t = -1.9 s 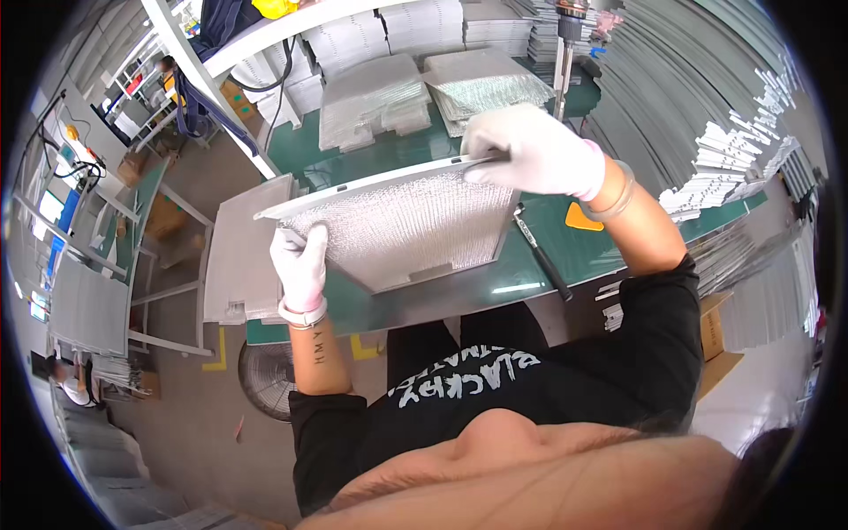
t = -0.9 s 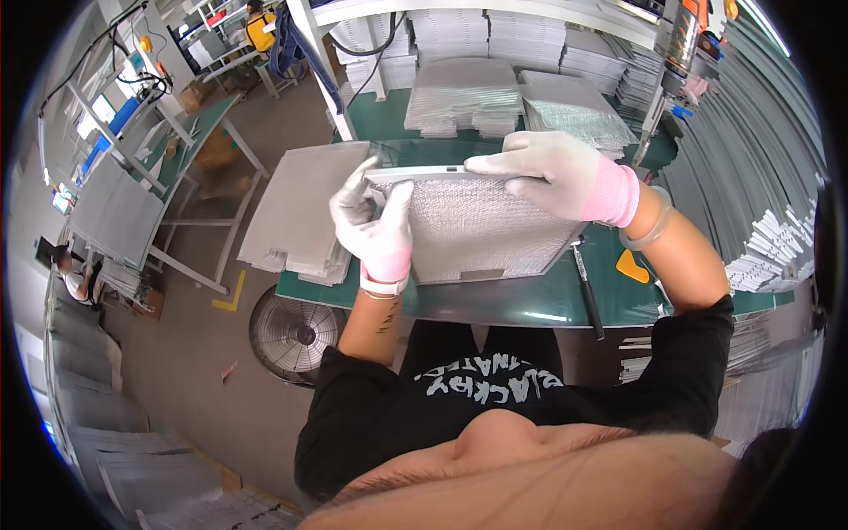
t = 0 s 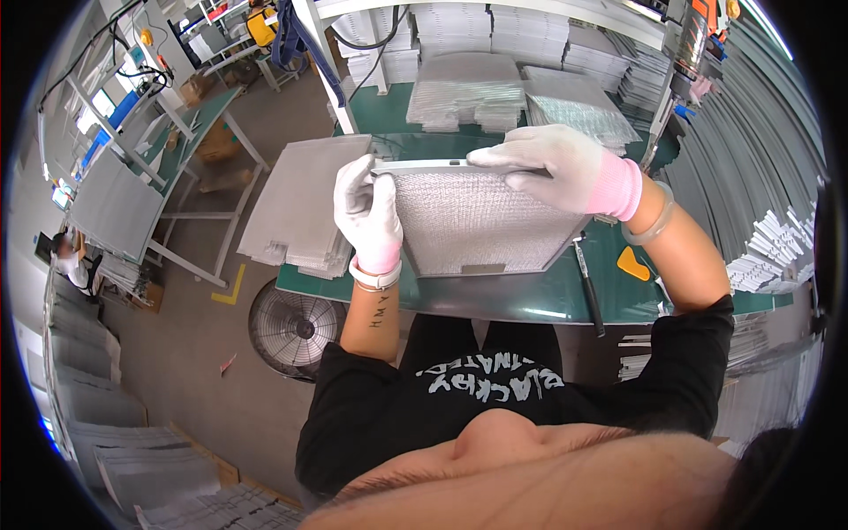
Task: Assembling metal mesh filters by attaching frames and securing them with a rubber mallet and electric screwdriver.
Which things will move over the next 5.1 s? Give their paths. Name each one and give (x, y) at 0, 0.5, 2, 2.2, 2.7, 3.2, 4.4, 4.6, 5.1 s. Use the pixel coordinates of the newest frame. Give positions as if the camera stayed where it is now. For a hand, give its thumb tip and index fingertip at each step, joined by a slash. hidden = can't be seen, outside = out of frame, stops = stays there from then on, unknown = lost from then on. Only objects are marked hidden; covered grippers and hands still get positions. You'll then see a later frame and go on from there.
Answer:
framed metal mesh filter: (480, 220) (485, 217) (476, 193) (478, 186) (471, 187) (477, 186) (472, 187) (474, 191) (480, 187)
mallet with yellow tip: (587, 281) (587, 281) (608, 249) (680, 203) (732, 178) (638, 215) (630, 229) (599, 263) (593, 265)
electric screwdriver with screw feeder: (690, 56) (690, 56) (690, 56) (690, 56) (690, 56) (690, 56) (690, 56) (690, 56) (677, 97)
left hand: (388, 178)/(361, 155) (392, 186)/(368, 162) (563, 195)/(558, 187) (579, 207)/(573, 180) (574, 205)/(561, 177) (579, 205)/(571, 173) (575, 203)/(569, 174) (587, 209)/(570, 195) (591, 198)/(573, 191)
right hand: (522, 179)/(475, 156) (573, 174)/(564, 136) (583, 279)/(610, 243) (671, 252)/(689, 206) (713, 226)/(727, 178) (654, 257)/(652, 209) (637, 275)/(633, 228) (610, 289)/(607, 261) (679, 7)/outside

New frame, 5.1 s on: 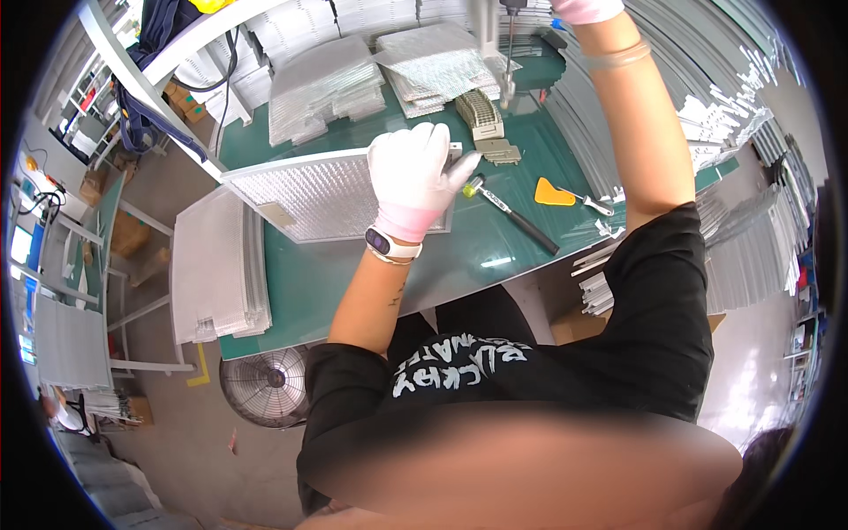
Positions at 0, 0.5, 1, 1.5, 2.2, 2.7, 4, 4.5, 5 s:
framed metal mesh filter: (344, 196) (338, 195) (337, 190) (335, 188) (338, 195) (335, 202) (338, 199) (337, 193) (327, 193)
electric screwdriver with screw feeder: (511, 8) (444, 14) (427, 50) (457, 59) (500, 69) (529, 41) (542, 18) (463, 9) (438, 42)
left hand: (468, 154)/(444, 157) (458, 151)/(444, 141) (463, 159)/(458, 142) (461, 160)/(458, 145) (456, 171)/(452, 142) (464, 178)/(444, 160) (471, 179)/(447, 164) (459, 160)/(455, 149) (457, 154)/(458, 143)
right hand: outside outside outside outside (520, 9)/(497, 5) outside outside outside outside/(410, 8)

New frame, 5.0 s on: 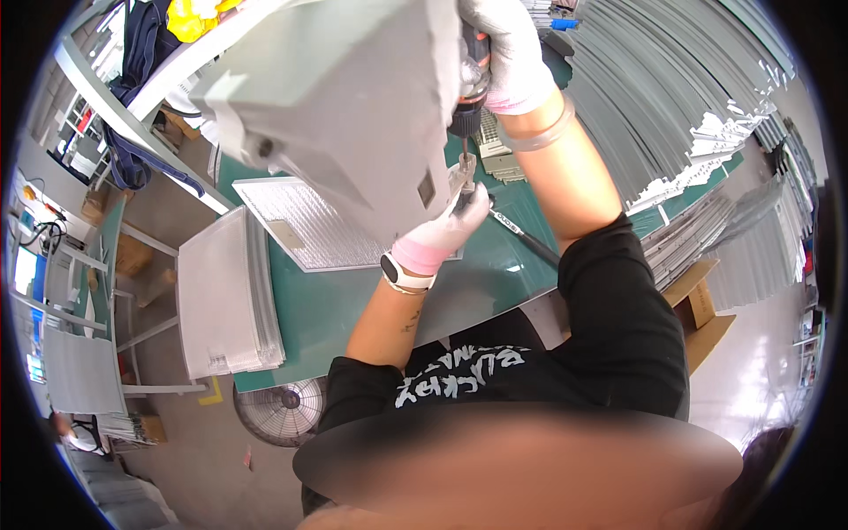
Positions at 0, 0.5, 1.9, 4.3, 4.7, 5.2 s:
framed metal mesh filter: (338, 233) hidden (448, 317) (405, 294) stops
mallet with yellow tip: (521, 233) (521, 233) (521, 233) (521, 233) (519, 226) (454, 207)
electric screwdriver with screw feeder: (464, 82) (407, 88) (524, 127) (631, 50) (570, 74) (570, 74)
left hand: (475, 187)/(476, 176) (476, 181)/(465, 170) (414, 299)/(395, 274) (338, 254)/(319, 235) (357, 383)/(352, 373) (360, 393)/(363, 381)
right hand: outside/(429, 38) (404, 24)/(371, 28) outside (617, 25)/outside (540, 247)/(535, 222) (467, 224)/(452, 198)

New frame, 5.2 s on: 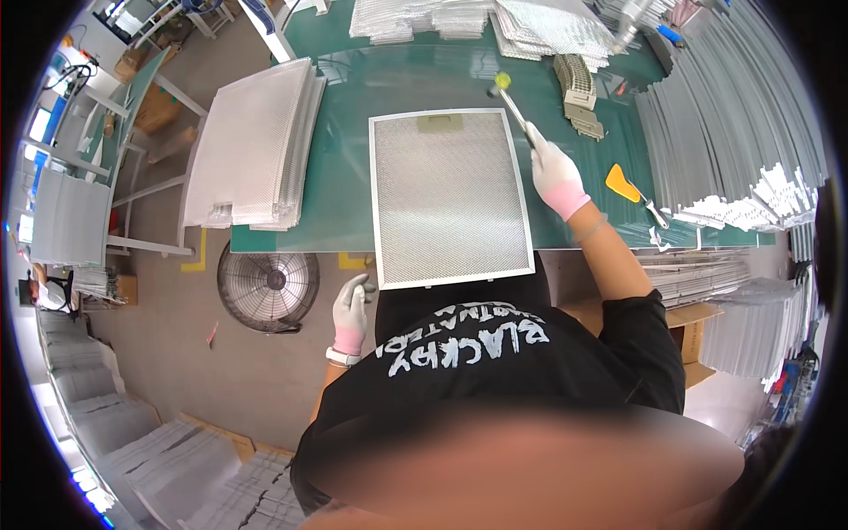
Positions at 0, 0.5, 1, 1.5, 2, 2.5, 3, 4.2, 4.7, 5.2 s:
framed metal mesh filter: (449, 196) (449, 196) (452, 186) (449, 125) (469, 149) (464, 127) (462, 127) (443, 166) (517, 198) hidden
mallet with yellow tip: (529, 131) (414, 116) (550, 157) (643, 189) (701, 202) (661, 204) (699, 202) (566, 177) stops
left hand: (360, 287)/(367, 276) (372, 302)/(373, 287) (388, 225)/(406, 208) (520, 171)/(534, 158) (526, 151)/(544, 122) (574, 182)/(566, 127) (579, 173)/(565, 125) (292, 128)/(356, 125) (349, 132)/(336, 92) (274, 189)/(236, 182)
right hand: (533, 153)/(527, 124) (435, 145)/(421, 115) (557, 193)/(558, 160) (637, 238)/(654, 200) (689, 254)/(704, 212) (682, 260)/(691, 218) (696, 259)/(709, 219) (586, 212)/(595, 188) (657, 263)/(666, 226) unknown

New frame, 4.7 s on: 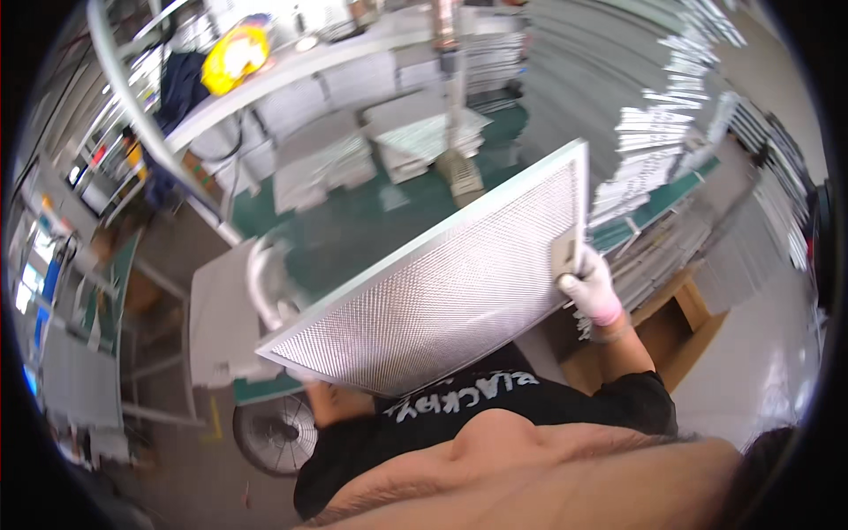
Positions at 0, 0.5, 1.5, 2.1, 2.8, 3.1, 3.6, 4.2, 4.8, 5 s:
fine notched mesh sheet: (223, 315) (223, 315) (257, 278) (364, 282) stops
coarse notched mesh sheet: (321, 156) (321, 156) (321, 156) (321, 156) (322, 150) (325, 150) (322, 144) (345, 278) (358, 282) (355, 282)
left hand: (284, 284)/(271, 261) (261, 344)/(230, 342) (288, 368)/(263, 340) (366, 328)/(339, 304) (365, 326)/(341, 303) (366, 324)/(342, 302) (365, 321)/(342, 299) (346, 341)/(309, 327) stops

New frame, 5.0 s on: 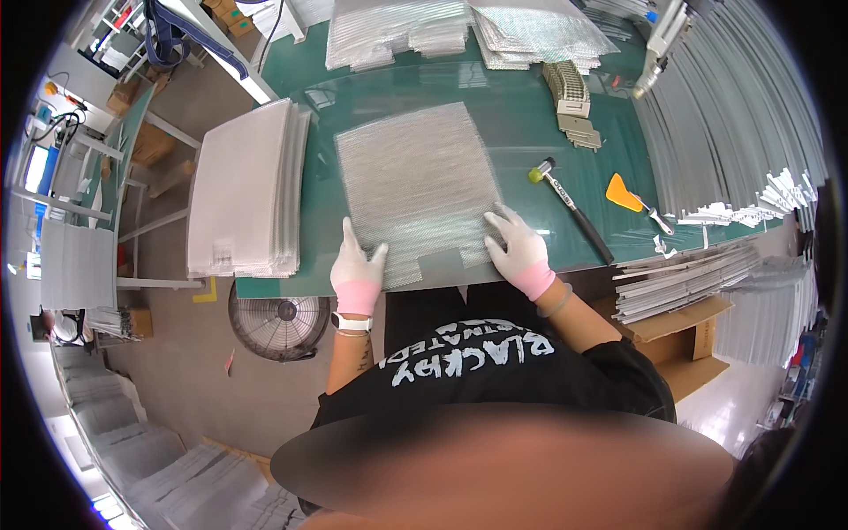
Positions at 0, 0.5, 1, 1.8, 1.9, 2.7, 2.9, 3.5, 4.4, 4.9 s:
fine notched mesh sheet: (419, 196) (419, 196) (419, 196) hidden hidden (436, 175) (435, 176) (446, 223) stops
coarse notched mesh sheet: (417, 193) (436, 185) (436, 185) hidden hidden (438, 174) (436, 176) (446, 222) stops
shiny notched mesh sheet: (539, 26) (539, 26) (539, 11) (433, 158) (437, 165) (437, 173) (436, 174) (446, 221) stops
olive plastic latch: (578, 130) (578, 130) (578, 130) (578, 130) (578, 130) (578, 130) (578, 130) (555, 142) (474, 295) (475, 293)
left hand: (384, 246)/(342, 217) (384, 245)/(368, 208) (402, 256)/(374, 220) (406, 221)/(362, 184) (407, 221)/(369, 182) (407, 223)/(372, 186) (396, 220)/(377, 179) (443, 305)/(452, 300) (447, 307)/(454, 297) (442, 292)/(452, 286)
right hand: (491, 240)/(490, 214) (524, 161)/(525, 144) (573, 41)/(606, 31) (511, 217)/(531, 168) (506, 214)/(524, 166) (501, 211)/(509, 181) (536, 152)/(545, 145) (566, 156)/(582, 130) (476, 300)/(476, 302) (479, 292)/(481, 293)

